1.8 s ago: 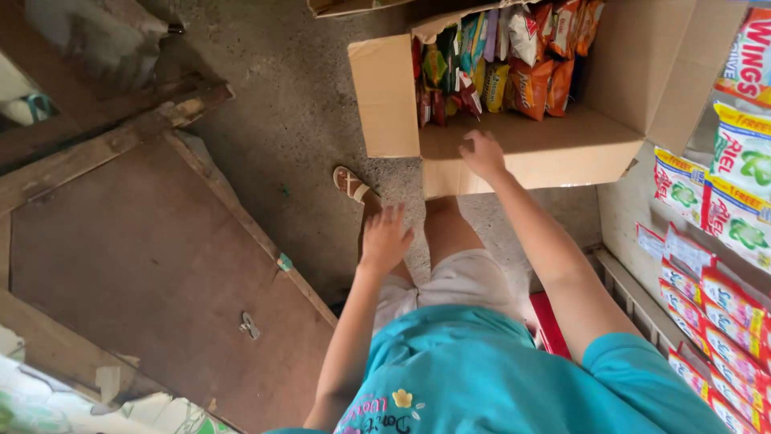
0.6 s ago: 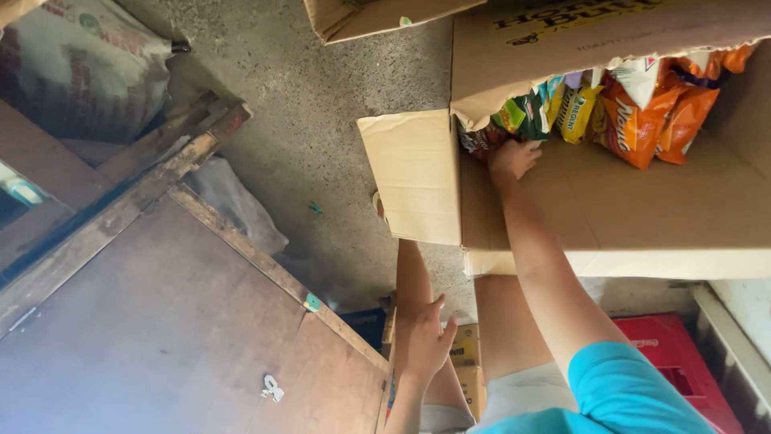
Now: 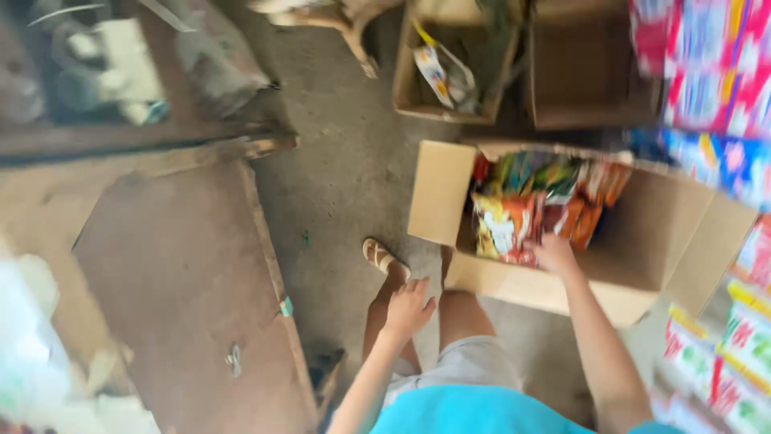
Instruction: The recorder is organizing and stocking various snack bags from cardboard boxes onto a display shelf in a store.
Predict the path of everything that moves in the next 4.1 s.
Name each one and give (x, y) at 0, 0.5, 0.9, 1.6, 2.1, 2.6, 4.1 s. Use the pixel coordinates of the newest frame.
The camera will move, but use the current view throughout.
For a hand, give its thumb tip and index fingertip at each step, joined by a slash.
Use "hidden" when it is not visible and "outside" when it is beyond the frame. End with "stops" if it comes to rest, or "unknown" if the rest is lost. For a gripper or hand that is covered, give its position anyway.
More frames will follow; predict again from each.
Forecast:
dark red Piattos bag: (545, 224) (309, 265) outside outside outside outside outside
pair of red Chicharron bags: (504, 227) (302, 334) outside outside outside outside outside
left hand: (432, 296)/(423, 274) (328, 368)/(289, 322) outside outside (19, 433)/outside outside outside
right hand: (522, 241)/(532, 244) (366, 292)/(362, 281) outside outside outside outside outside

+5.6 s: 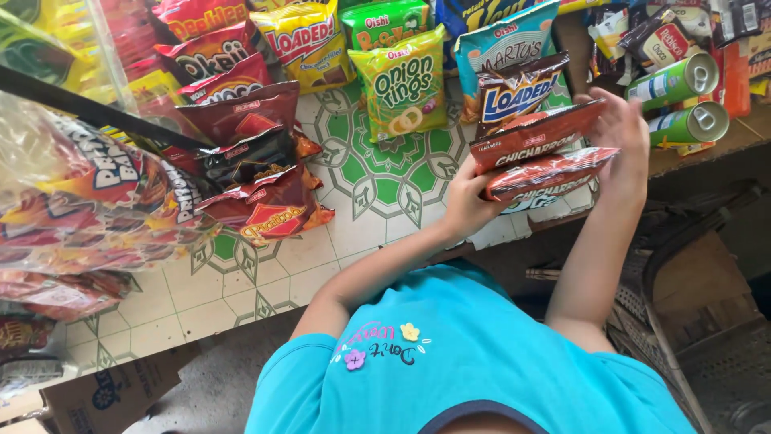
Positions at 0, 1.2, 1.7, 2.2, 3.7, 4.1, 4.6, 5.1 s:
pair of red Chicharron bags: (542, 160) (557, 145) (546, 65) (515, 112) stops
brown Loaded snack bag: (522, 92) (551, 57) (525, 127) (552, 178) hidden (532, 174) stops
green Piattos bag: hidden hidden (509, 398) (509, 398) (509, 398) (509, 398) (509, 398) outside
left hand: (517, 198)/(508, 168) (518, 62)/(514, 64) (474, 127)/(463, 132) (523, 173)/(525, 169) (417, 357)/(426, 336) (382, 347)/(394, 328) (442, 400)/(451, 385) outside
right hand: (614, 108)/(587, 96) (530, 186)/(594, 160) (514, 150)/(568, 115) (595, 189)/(627, 178) (446, 354)/(479, 351) (495, 394)/(511, 390) outside outside

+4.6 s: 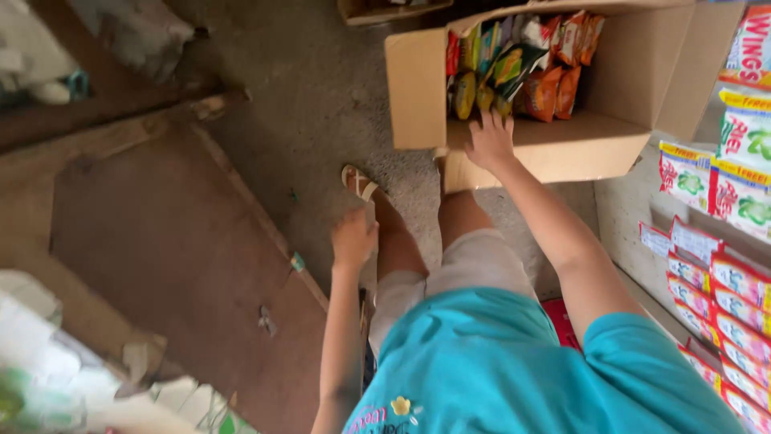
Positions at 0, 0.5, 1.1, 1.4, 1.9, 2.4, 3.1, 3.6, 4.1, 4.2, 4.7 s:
green Piattos bag: (516, 68) (519, 57) (533, 88) (508, 88) (511, 94) (464, 134) outside outside outside outside outside
orange Nova bag: (542, 93) (542, 93) (542, 93) (542, 85) (551, 91) (480, 81) outside outside outside outside outside
left hand: (375, 224)/(362, 206) (473, 188)/(466, 171) (472, 170)/(466, 156) (474, 167)/(469, 153) (466, 175)/(460, 157) (421, 198)/(410, 173) outside outside outside outside outside
right hand: (464, 146)/(473, 126) (503, 82)/(528, 80) (522, 105)/(537, 101) (508, 100)/(521, 97) (524, 102)/(530, 102) (494, 134)/(502, 130) outside outside outside outside outside

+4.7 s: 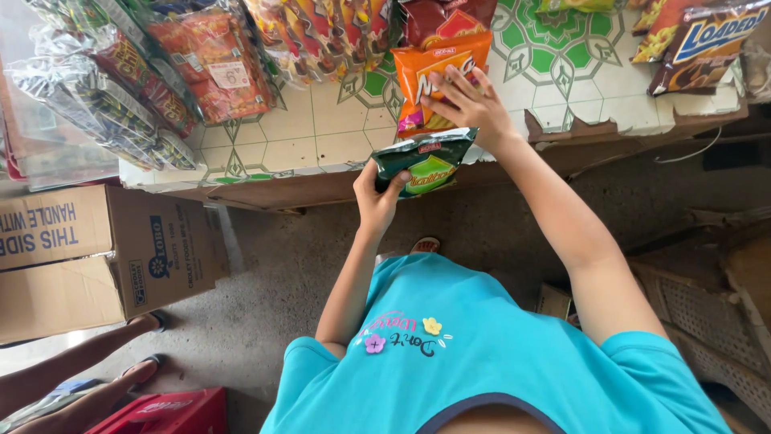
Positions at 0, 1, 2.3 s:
green Piattos bag: (424, 164) outside outside
orange Nova bag: (441, 84) (443, 74) (462, 61)
left hand: (409, 170)/(399, 155) (481, 108)/(473, 66) (492, 143)/(491, 106)
right hand: (446, 105)/(421, 92) outside (560, 219)/(616, 206)

